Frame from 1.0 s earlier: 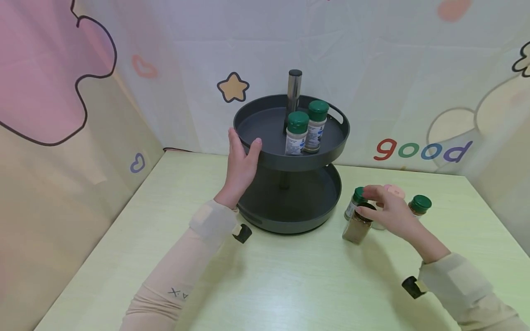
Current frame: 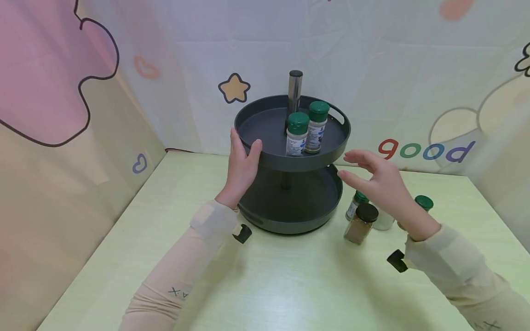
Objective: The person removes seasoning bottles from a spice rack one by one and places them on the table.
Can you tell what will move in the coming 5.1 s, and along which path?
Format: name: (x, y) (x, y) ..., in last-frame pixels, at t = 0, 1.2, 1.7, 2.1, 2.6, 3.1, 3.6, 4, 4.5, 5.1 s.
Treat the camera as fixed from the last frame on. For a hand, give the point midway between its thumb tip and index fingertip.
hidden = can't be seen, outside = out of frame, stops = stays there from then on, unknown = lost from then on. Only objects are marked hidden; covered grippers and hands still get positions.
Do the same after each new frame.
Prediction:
green-capped white seasoning bottle: (297, 135) (297, 135) (297, 135) (297, 135) (296, 135) (296, 134) (299, 133) (301, 129) (304, 125) (312, 128)
right hand: (338, 163) (318, 143) (309, 139) (302, 137) (295, 139) (293, 142) (296, 137) (297, 132) (300, 125) (307, 124)

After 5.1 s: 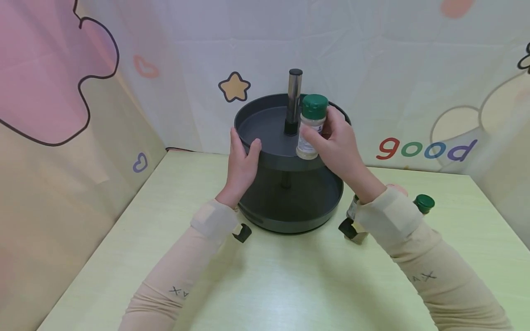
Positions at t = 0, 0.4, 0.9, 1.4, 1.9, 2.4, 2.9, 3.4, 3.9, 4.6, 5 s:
green-capped white seasoning bottle: (311, 127) (319, 132) (333, 146) (347, 163) (359, 177) (372, 192) (382, 202) (392, 211) (397, 217) (398, 224) (395, 226)
right hand: (306, 123) (314, 127) (326, 140) (339, 155) (349, 170) (361, 186) (370, 196) (381, 204) (388, 213) (387, 217) (384, 219)

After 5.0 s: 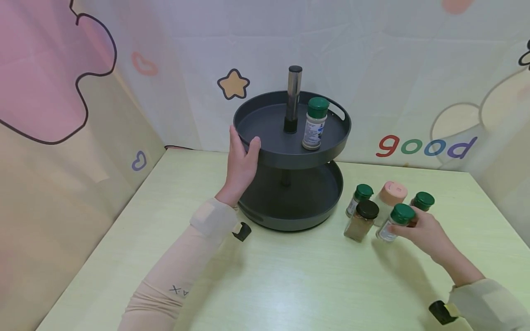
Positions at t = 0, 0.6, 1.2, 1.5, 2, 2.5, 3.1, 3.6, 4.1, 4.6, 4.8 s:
right hand: (383, 217) (378, 219) (376, 219) (376, 220) (376, 220) (379, 215) (381, 207) (380, 195) (375, 187) (367, 176) (364, 169)

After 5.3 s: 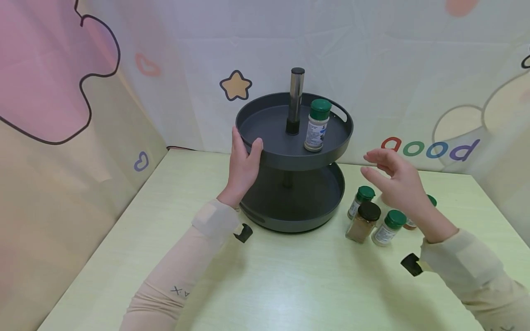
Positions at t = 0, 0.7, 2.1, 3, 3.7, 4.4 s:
right hand: (359, 161) (355, 149) (335, 124) (322, 119) (314, 124) (313, 124)

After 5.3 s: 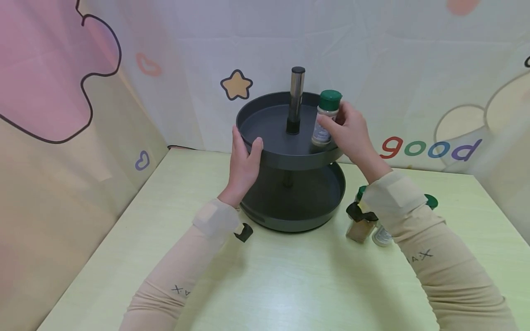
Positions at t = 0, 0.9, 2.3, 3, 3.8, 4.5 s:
green-capped white seasoning bottle: (326, 118) (332, 112) (360, 125) (377, 137) (390, 149) (394, 163)
right hand: (320, 116) (326, 109) (350, 121) (367, 132) (379, 145) (383, 160)

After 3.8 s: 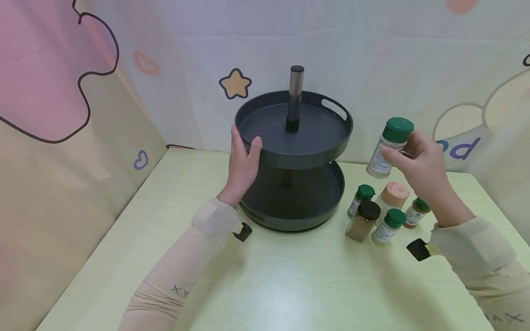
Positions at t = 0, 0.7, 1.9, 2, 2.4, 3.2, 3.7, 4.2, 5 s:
green-capped white seasoning bottle: (389, 148) (393, 162) (409, 178) (411, 180) (416, 186) (430, 200) (430, 207) (424, 215) (421, 222)
right hand: (378, 144) (382, 159) (395, 173) (397, 174) (403, 180) (418, 193) (417, 201) (413, 209) (410, 216)

